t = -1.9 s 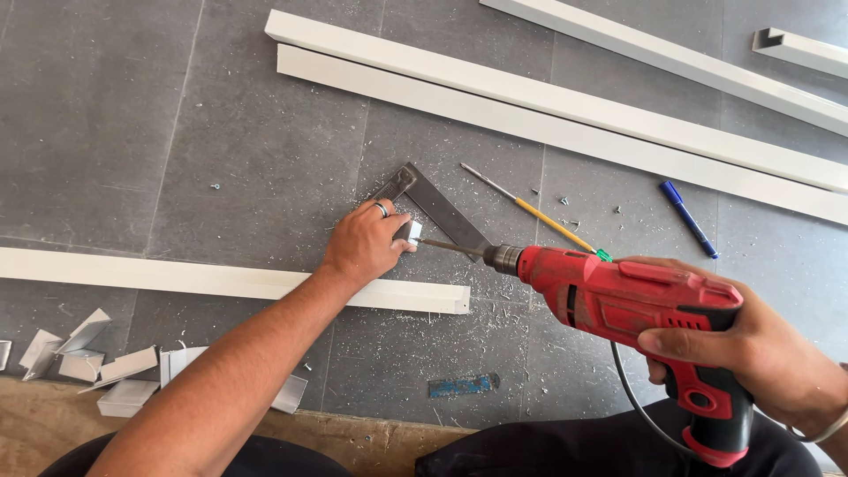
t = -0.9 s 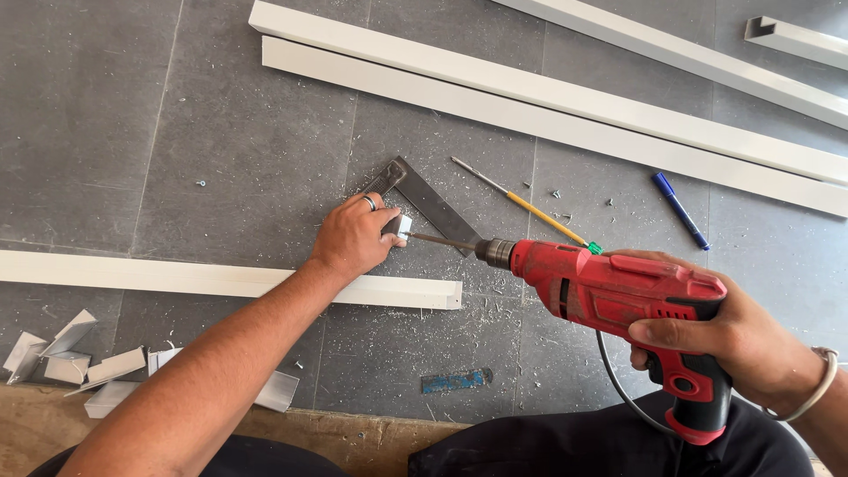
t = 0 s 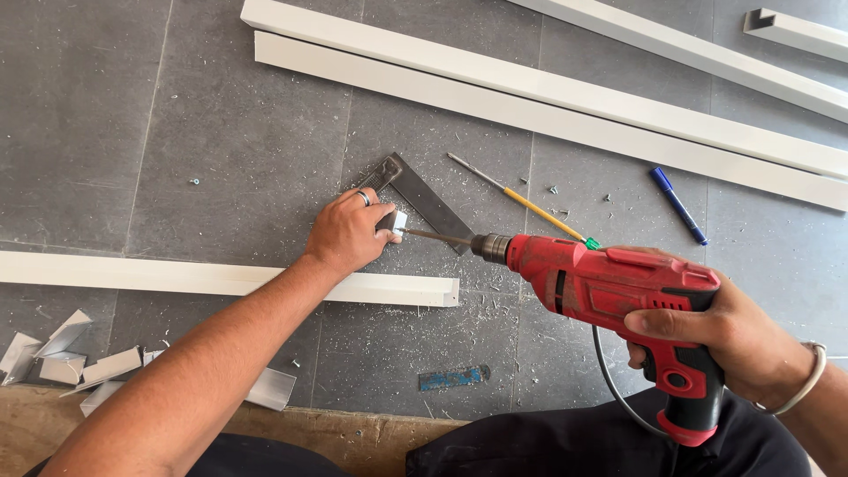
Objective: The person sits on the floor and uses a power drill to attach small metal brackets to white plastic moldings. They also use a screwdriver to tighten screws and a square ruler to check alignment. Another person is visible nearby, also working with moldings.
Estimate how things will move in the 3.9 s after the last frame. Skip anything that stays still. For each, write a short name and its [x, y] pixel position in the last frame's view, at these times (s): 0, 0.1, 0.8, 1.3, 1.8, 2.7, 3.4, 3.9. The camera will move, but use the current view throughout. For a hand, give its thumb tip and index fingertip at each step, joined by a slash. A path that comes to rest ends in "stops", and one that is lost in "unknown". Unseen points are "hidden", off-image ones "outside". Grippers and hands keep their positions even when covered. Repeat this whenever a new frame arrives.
red power drill: [607, 286] [605, 286] hidden outside outside stops
yellow screwdriver with green handle: [541, 213] [541, 213] [541, 213] [541, 213] [541, 213] [518, 281] [513, 269] [511, 276]
left hand: [393, 234]/[388, 207] [393, 234]/[388, 208] [387, 234]/[384, 206] [395, 243]/[383, 214] [396, 252]/[378, 213] [389, 242]/[377, 206] stops
right hand: [629, 326]/[612, 270] [627, 328]/[608, 269] [613, 328]/[589, 253] [702, 319]/[664, 319] [634, 276]/[641, 246] [585, 315]/[569, 285] [579, 305]/[564, 282] [558, 314]/[566, 313]

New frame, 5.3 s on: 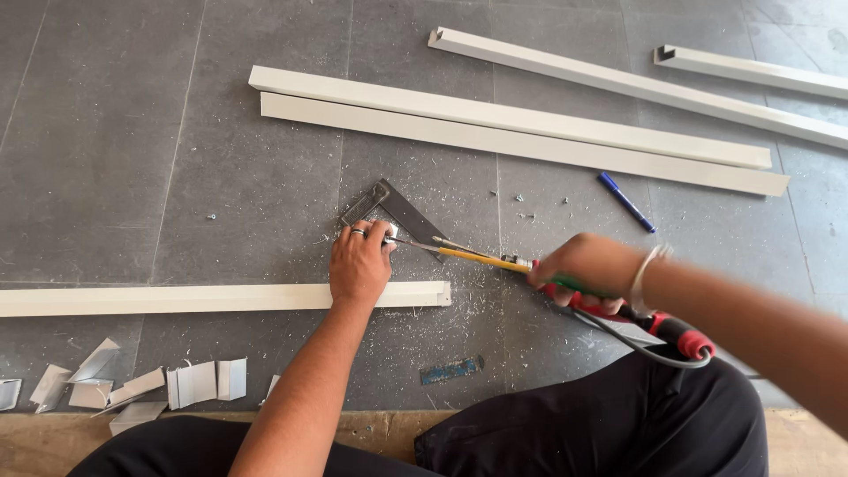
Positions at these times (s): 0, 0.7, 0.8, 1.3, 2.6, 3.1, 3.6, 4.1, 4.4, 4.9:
right hand: [537, 273]/[538, 275] [538, 275]/[547, 282] [541, 265]/[547, 257] [550, 279]/[540, 248] [560, 269]/[526, 234] [557, 272]/[536, 244] [551, 290]/[531, 250] [548, 289]/[544, 262] [563, 283]/[539, 254] [544, 293]/[536, 263]

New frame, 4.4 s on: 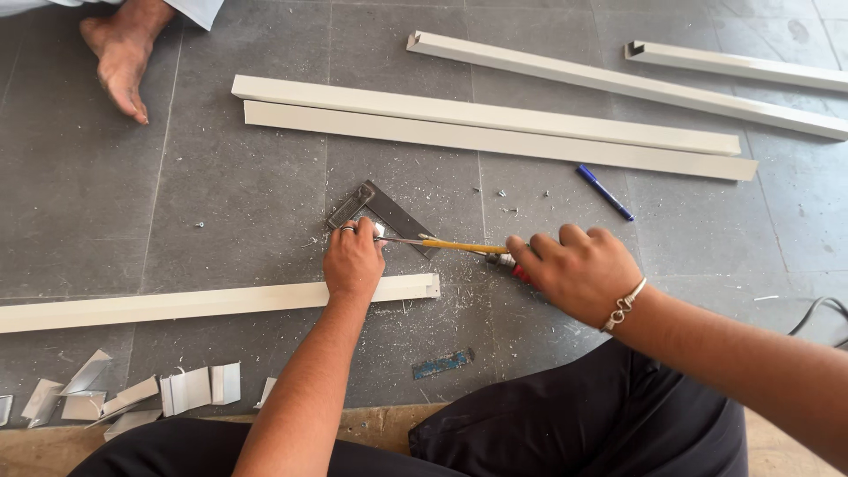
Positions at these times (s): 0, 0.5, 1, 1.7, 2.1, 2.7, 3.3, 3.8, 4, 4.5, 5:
yellow screwdriver with green handle: [472, 248] [466, 252] [486, 239] [489, 218] stops
small metal angle bracket: [378, 231] [378, 229] [378, 231] [436, 258] [424, 281] [412, 304] [466, 305] [469, 278] [475, 288] [474, 299] [443, 300]
long white molding: [192, 305] [192, 305] [192, 305] [192, 305] [192, 305] [192, 305] [192, 305] [192, 305] [192, 305] [192, 305] [154, 327]
left hand: [382, 241]/[369, 234] [382, 241]/[368, 232] [385, 238]/[368, 233] [445, 268]/[425, 256] [442, 300]/[417, 271] [431, 318]/[406, 288] [406, 317]/[393, 275] [401, 312]/[390, 279] [400, 314]/[390, 281] [406, 321]/[395, 287] [434, 320]/[426, 296]
right hand: [540, 267]/[517, 241] [523, 277]/[515, 250] [559, 251]/[545, 236] [443, 271]/[445, 260] [433, 289]/[437, 289] [465, 307]/[459, 276] [474, 301]/[471, 288] [474, 287]/[467, 269] [478, 286]/[478, 276] [483, 308]/[472, 283] [460, 310]/[452, 283]

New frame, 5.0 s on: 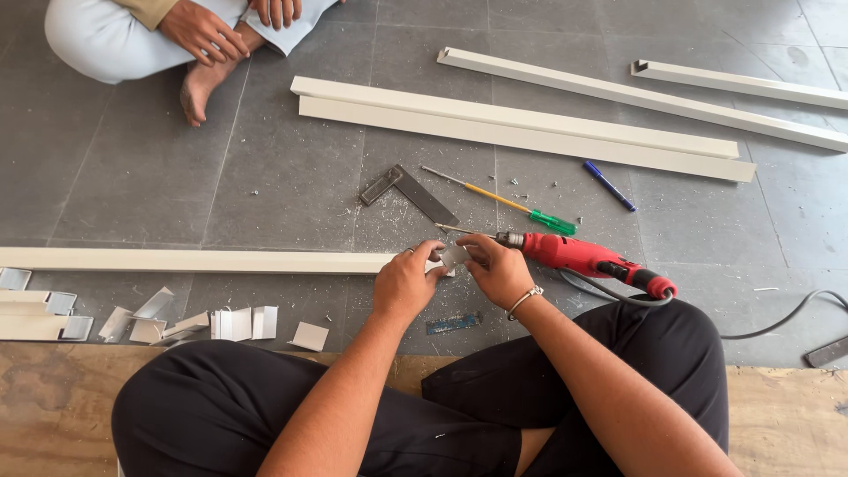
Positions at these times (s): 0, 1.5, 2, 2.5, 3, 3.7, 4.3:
small metal angle bracket: [453, 256] [455, 257] [478, 237] [483, 234] stops
long white molding: [212, 261] [242, 261] [252, 248] [259, 244] [264, 245] [267, 244] [276, 246]
left hand: [444, 271]/[439, 250] [439, 275]/[432, 243] [453, 257]/[470, 236] [453, 253]/[470, 224] [454, 247]/[472, 222] [454, 235]/[476, 231] [452, 238]/[479, 234]
right hand: [468, 265]/[462, 241] [464, 276]/[452, 234] [485, 259]/[478, 218] [488, 252]/[479, 215] stops

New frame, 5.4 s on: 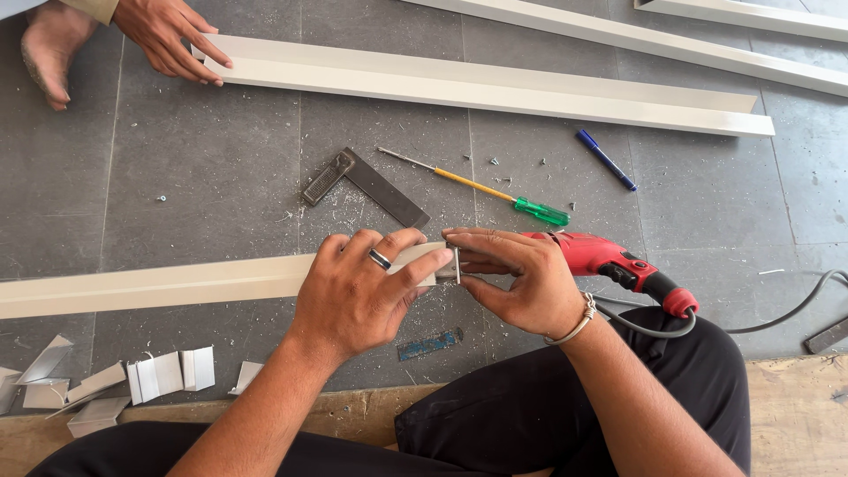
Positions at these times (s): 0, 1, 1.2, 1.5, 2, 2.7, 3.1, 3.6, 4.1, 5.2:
small metal angle bracket: [453, 266] [468, 265] [476, 259] [481, 256] [473, 267] [495, 278] [502, 271] [505, 269] [509, 267] [470, 279]
long white molding: [192, 284] [167, 287] [151, 288] [151, 288] [187, 286] [177, 295] [168, 295] [166, 293] [167, 296] [215, 285]
left hand: [423, 286]/[448, 254] [418, 263]/[467, 253] [426, 260]/[471, 251] [429, 262]/[472, 250] [421, 267]/[469, 255] [435, 278]/[485, 265] [436, 277]/[485, 263] [430, 271]/[488, 263] [437, 269]/[496, 262] [427, 289]/[469, 265]
right hand: [467, 284]/[453, 230] [477, 279]/[462, 229] [481, 273]/[468, 226] [488, 270]/[473, 224] [478, 285]/[467, 229] [495, 290]/[485, 237] [503, 282]/[496, 231] [505, 280]/[499, 231] [506, 275]/[503, 229] [501, 288]/[490, 209]

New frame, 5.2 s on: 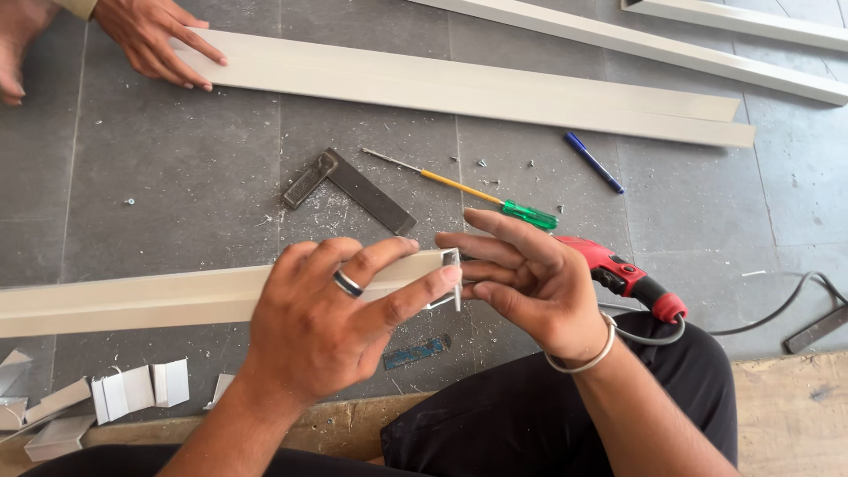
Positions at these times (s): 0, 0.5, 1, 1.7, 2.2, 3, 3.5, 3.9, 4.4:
small metal angle bracket: [453, 286] [453, 286] [449, 284] [425, 283] [416, 293] hidden hidden hidden hidden
long white molding: [186, 297] [167, 296] [165, 295] [95, 326] [120, 325] [154, 308] stops
left hand: [410, 297]/[453, 273] [411, 298]/[451, 274] [405, 296]/[446, 266] [396, 310]/[430, 248] [394, 299]/[412, 277] [418, 307]/[417, 273] stops
right hand: [485, 293]/[474, 214] [490, 282]/[473, 211] [480, 291]/[467, 216] [433, 314]/[438, 255] [416, 314]/[422, 287] [445, 285]/[436, 268] [431, 313]/[427, 286] [438, 304]/[428, 281] [506, 170]/[509, 163]

